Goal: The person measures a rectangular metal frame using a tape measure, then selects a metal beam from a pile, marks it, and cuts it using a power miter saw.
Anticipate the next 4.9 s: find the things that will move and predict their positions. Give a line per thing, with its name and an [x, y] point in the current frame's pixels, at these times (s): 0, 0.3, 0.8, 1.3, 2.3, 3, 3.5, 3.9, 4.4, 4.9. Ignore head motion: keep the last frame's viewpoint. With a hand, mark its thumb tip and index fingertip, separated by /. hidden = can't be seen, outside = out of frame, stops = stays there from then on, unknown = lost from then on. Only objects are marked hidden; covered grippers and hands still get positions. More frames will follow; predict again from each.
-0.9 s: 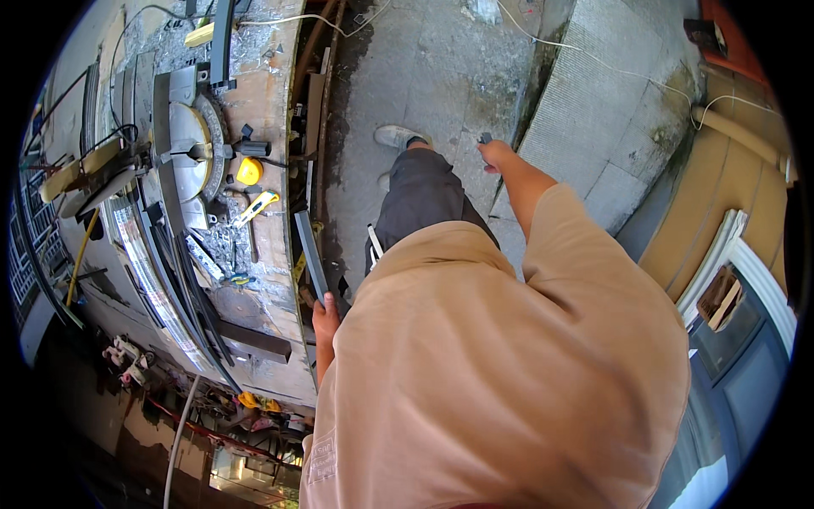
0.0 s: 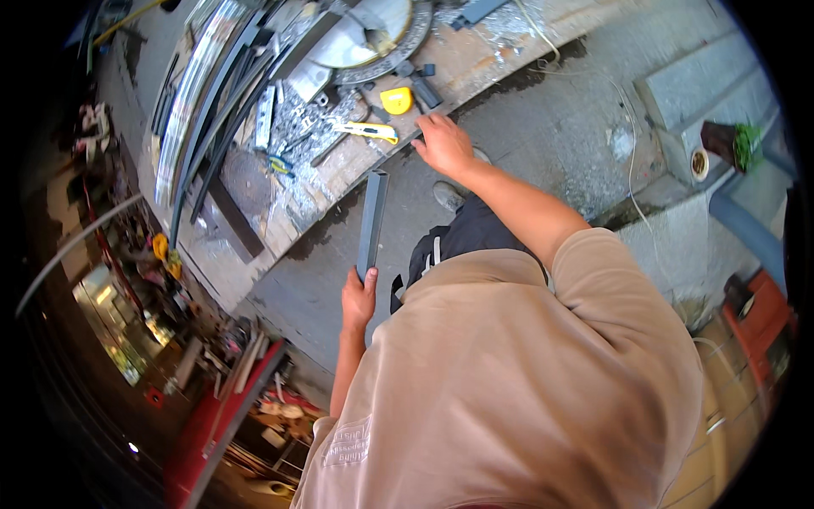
gray rectangular metal tube: [370, 232] [356, 250] [334, 295] [294, 345] [274, 366] [219, 352] [194, 314] [183, 303] [186, 280] [157, 222]
yellow tape measure: [397, 99] [393, 96] [423, 150] [407, 224] [250, 302] hidden hidden hidden hidden hidden
left hand: [374, 268]/[361, 273] [369, 283]/[362, 290] [351, 320]/[343, 323] [310, 359]/[303, 360] [281, 371]/[284, 372] [215, 336]/[212, 338] [193, 306]/[190, 306] [183, 295]/[183, 294] [184, 281]/[194, 287] [157, 229]/[166, 233]
right hand: [419, 141]/[420, 126] [403, 107]/[391, 98] [425, 157]/[413, 138] [403, 228]/[411, 211] [254, 306]/[258, 298] [255, 290]/[260, 283] [217, 287]/[222, 282] [231, 294]/[237, 292] [188, 236]/[195, 233] [189, 219]/[196, 218]

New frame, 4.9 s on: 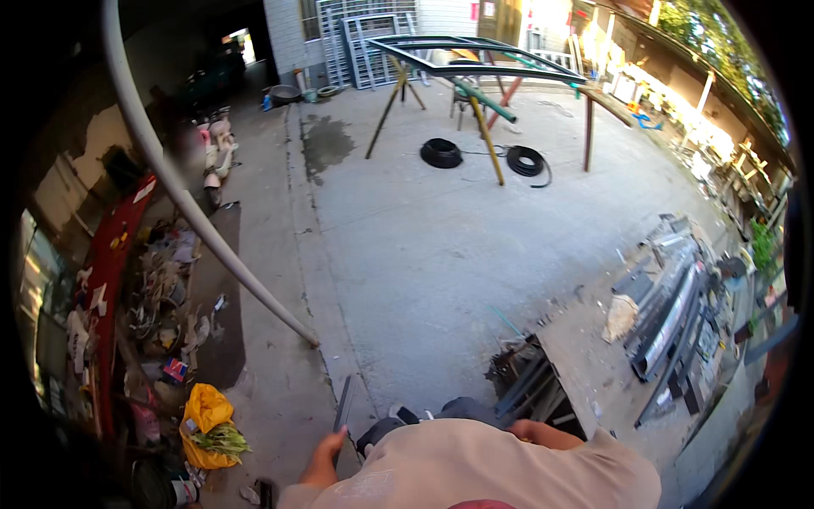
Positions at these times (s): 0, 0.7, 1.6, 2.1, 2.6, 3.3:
gray rectangular metal tube: [342, 414] [370, 347] [470, 206] [518, 201] [568, 188] [627, 188]
yellow tape measure: hidden hidden [522, 328] [562, 298] [592, 273] hidden
left hand: [350, 428]/[346, 443] [370, 357]/[360, 380] [466, 209]/[451, 213] [525, 204]/[510, 207] [568, 191]/[556, 190] [625, 187]/[615, 188]
right hand: [501, 439]/[508, 442] [497, 356]/[501, 361] [516, 315]/[514, 321] [577, 258]/[576, 267] [593, 265]/[588, 272] [651, 223]/[652, 231]

